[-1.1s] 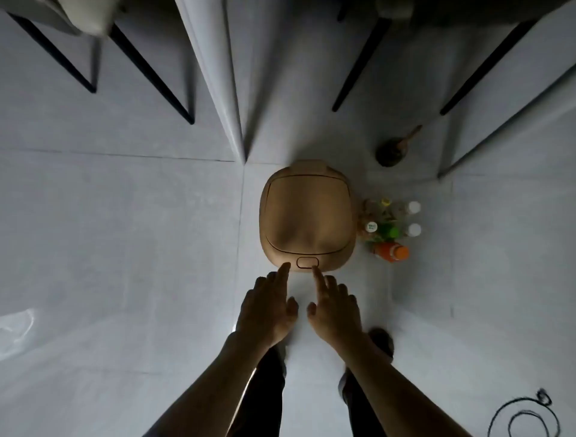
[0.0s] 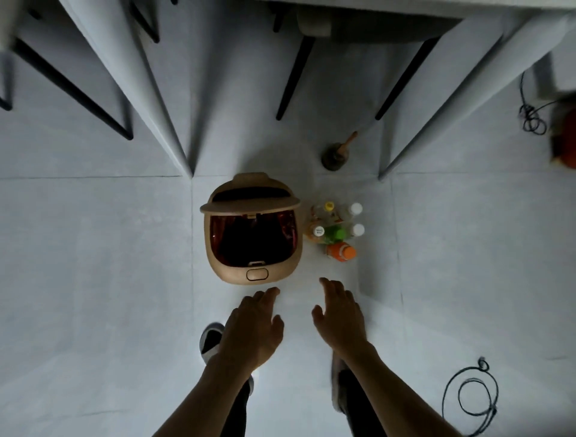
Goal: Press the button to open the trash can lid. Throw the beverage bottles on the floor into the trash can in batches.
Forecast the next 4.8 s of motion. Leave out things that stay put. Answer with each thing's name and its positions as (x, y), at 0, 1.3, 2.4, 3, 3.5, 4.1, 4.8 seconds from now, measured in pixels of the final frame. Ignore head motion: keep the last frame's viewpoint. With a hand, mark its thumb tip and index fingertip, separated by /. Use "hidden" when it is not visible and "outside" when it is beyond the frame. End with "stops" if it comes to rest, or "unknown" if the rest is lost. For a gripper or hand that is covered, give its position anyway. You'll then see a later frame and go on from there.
orange juice bottle with printed white cap: (315, 231) (304, 253) hidden (250, 250) stops
orange soda bottle with orange cap: (340, 251) (349, 263) hidden (281, 242) stops
green plastic bottle: (334, 234) (334, 234) (334, 234) (334, 234) (332, 239) (238, 237) (243, 220)
clear bottle with white cap: (351, 231) (351, 231) (351, 231) (351, 231) (360, 242) (275, 235) (271, 221)
left hand: (287, 308)/(282, 280) (312, 284)/(308, 271) (254, 254)/(254, 245) (342, 240)/(342, 223) (348, 254)/(340, 248) (248, 261)/(234, 245) (335, 224)/(333, 205)
right hand: (319, 302)/(326, 275) (354, 290)/(368, 271) (274, 249)/(268, 238) (359, 243)/(355, 221) (362, 257)/(366, 241) (278, 262)/(283, 239) (351, 235)/(356, 212)

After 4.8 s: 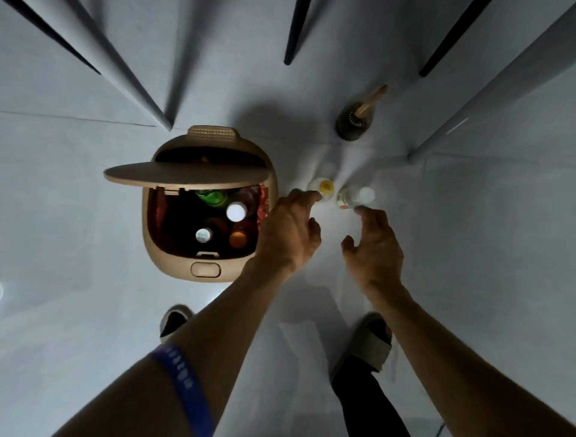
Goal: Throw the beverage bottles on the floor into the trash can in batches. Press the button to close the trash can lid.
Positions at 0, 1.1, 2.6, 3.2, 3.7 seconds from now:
tan trash can lid: (186, 175) (186, 175) (209, 205) stops
clear bottle with yellow cap: (321, 188) (144, 240) hidden hidden hidden
clear bottle with white cap: (355, 196) (209, 254) hidden hidden hidden
left hand: (320, 217)/(324, 188) (101, 287)/(97, 272) (111, 322)/(122, 279) (110, 343)/(120, 307) (106, 335)/(115, 301)
right hand: (347, 234)/(359, 201) (215, 303)/(229, 270) (206, 280)/(225, 252) (214, 303)/(216, 254) (201, 306)/(204, 257)

